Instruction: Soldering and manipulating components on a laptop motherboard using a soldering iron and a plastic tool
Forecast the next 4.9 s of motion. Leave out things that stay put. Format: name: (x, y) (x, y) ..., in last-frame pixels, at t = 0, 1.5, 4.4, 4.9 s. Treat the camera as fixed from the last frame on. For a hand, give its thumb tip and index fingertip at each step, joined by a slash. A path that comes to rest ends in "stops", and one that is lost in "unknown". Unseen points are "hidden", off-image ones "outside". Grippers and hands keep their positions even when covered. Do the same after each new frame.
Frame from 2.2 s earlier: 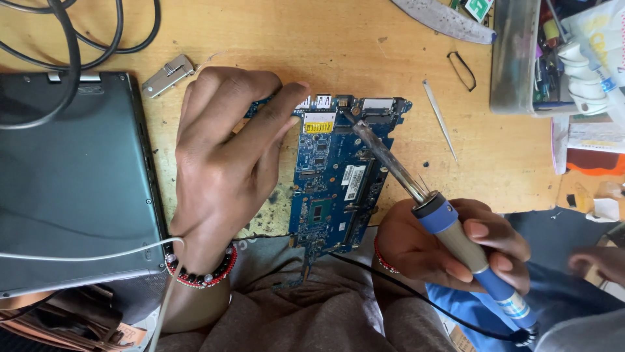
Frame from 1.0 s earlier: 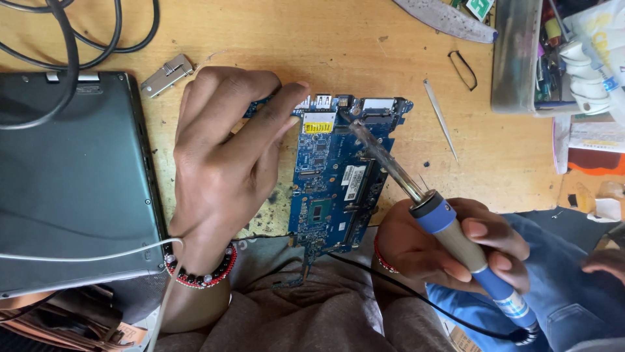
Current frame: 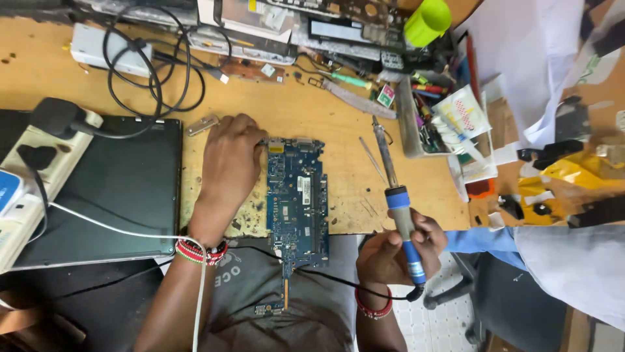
blue and grey soldering iron: (397, 198) (238, 162) (241, 174) (243, 176)
left hand: (260, 148)/(264, 140) (228, 218)/(239, 189) (236, 205)/(242, 197) (239, 202)/(249, 195)

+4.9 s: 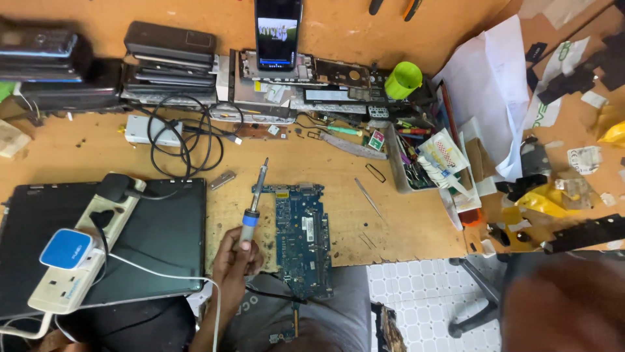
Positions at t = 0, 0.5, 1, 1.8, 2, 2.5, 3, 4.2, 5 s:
blue and grey soldering iron: (250, 220) (241, 222) (274, 224) (263, 242) (259, 236) (259, 230) stops
stained grey curved plastic tool: (352, 148) (352, 148) (352, 148) (352, 148) (352, 148) (351, 148) (358, 144) (333, 142) (312, 151)
left hand: (247, 243)/(255, 236) (246, 247)/(251, 234) (284, 254)/(285, 244) (267, 271)/(273, 255) (261, 258)/(267, 246) (258, 241)/(272, 241) (262, 242)/(272, 244) (265, 236)/(273, 248) (264, 237)/(277, 233)

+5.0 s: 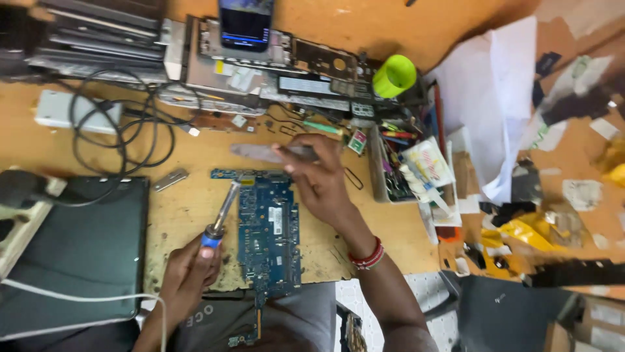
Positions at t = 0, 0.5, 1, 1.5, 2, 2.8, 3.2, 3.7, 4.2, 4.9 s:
blue and grey soldering iron: (211, 241) (206, 238) (204, 239) (210, 235) (214, 237) (204, 240) (193, 242) (238, 195) (242, 208) (250, 196)
stained grey curved plastic tool: (273, 154) (274, 148) (259, 161) (288, 145) (284, 145) (315, 118) (328, 145) (338, 155) stops
left hand: (211, 251)/(230, 243) (207, 246)/(213, 266) (205, 248)/(214, 264) (212, 245)/(223, 254) (215, 248)/(224, 251) (202, 249)/(215, 255) (190, 257)/(203, 265) (221, 258)/(231, 256) (228, 248)/(231, 230) (234, 251)/(243, 233)
right hand: (294, 162)/(280, 147) (292, 160)/(284, 144) (284, 168)/(273, 153) (298, 156)/(291, 135) (297, 159)/(291, 141) (309, 140)/(307, 121) (341, 163)/(334, 146) outside outside outside

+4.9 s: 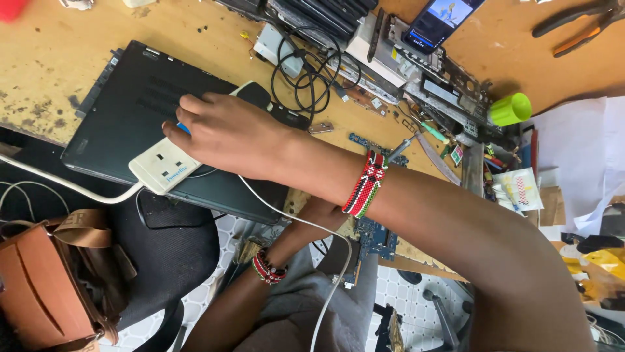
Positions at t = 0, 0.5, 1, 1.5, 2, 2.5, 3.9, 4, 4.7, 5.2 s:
blue and grey soldering iron: (381, 164) (368, 176) (355, 188) (344, 181) (342, 181) (351, 187) (356, 203) stops
whitish curved plastic tool: (510, 243) (510, 243) (510, 243) (510, 243) (502, 252) (503, 248) (451, 174) (470, 175) (437, 175) (438, 177)
left hand: (350, 206)/(360, 195) (350, 202)/(359, 198) (354, 197)/(356, 197) (346, 190)/(339, 198) (343, 191)/(341, 198) (347, 197)/(351, 205) (356, 212)/(349, 223) (358, 212)/(354, 221) (357, 209)/(356, 220) (357, 210)/(361, 215)
right hand: (204, 131)/(171, 124) (254, 124)/(162, 83) unknown

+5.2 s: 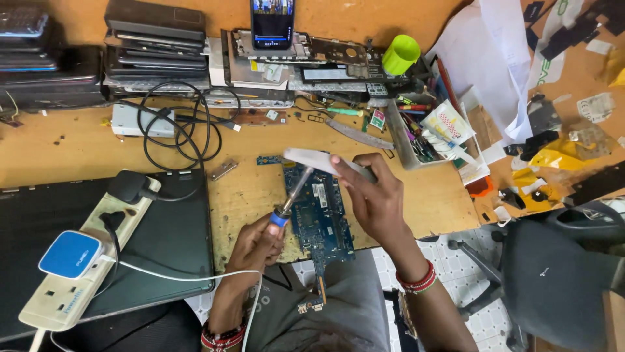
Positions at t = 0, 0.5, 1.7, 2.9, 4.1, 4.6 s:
blue and grey soldering iron: (279, 219) (280, 219) (280, 222) (276, 228) (274, 235) (278, 233)
whitish curved plastic tool: (328, 163) (339, 154) (351, 149) (363, 149) (352, 169) (349, 164)
left hand: (276, 229)/(293, 228) (279, 229)/(289, 235) (281, 233)/(289, 228) (275, 236)/(289, 237) (270, 238)/(281, 253) (275, 236)/(285, 252)
right hand: (348, 173)/(340, 157) (355, 170)/(348, 152) (364, 173)/(361, 153) (375, 175)/(373, 152) (370, 186)/(357, 165) (371, 180)/(352, 166)

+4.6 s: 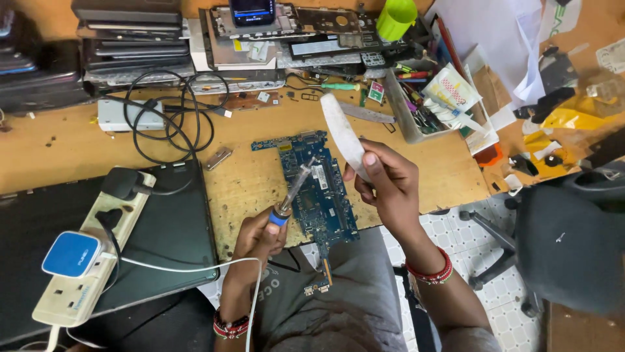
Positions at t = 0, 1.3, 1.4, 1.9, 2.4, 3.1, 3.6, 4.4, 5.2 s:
whitish curved plastic tool: (347, 139) (328, 132) (340, 127) (331, 147) (318, 174) (336, 149) (311, 148) (341, 145) (338, 124)
left hand: (275, 220)/(288, 235) (268, 219)/(280, 236) (267, 218)/(280, 234) (269, 224)/(282, 232) (266, 225)/(274, 237) (261, 220)/(273, 238) (267, 222)/(274, 242) (261, 215)/(283, 223) (260, 217)/(282, 232)
right hand: (370, 154)/(350, 140) (354, 141)/(339, 129) (359, 141)/(348, 127) (353, 156)/(344, 139) (348, 171)/(338, 161) (346, 159)/(353, 143) (322, 155)/(327, 142) (352, 158)/(358, 142) (345, 137)/(351, 123)

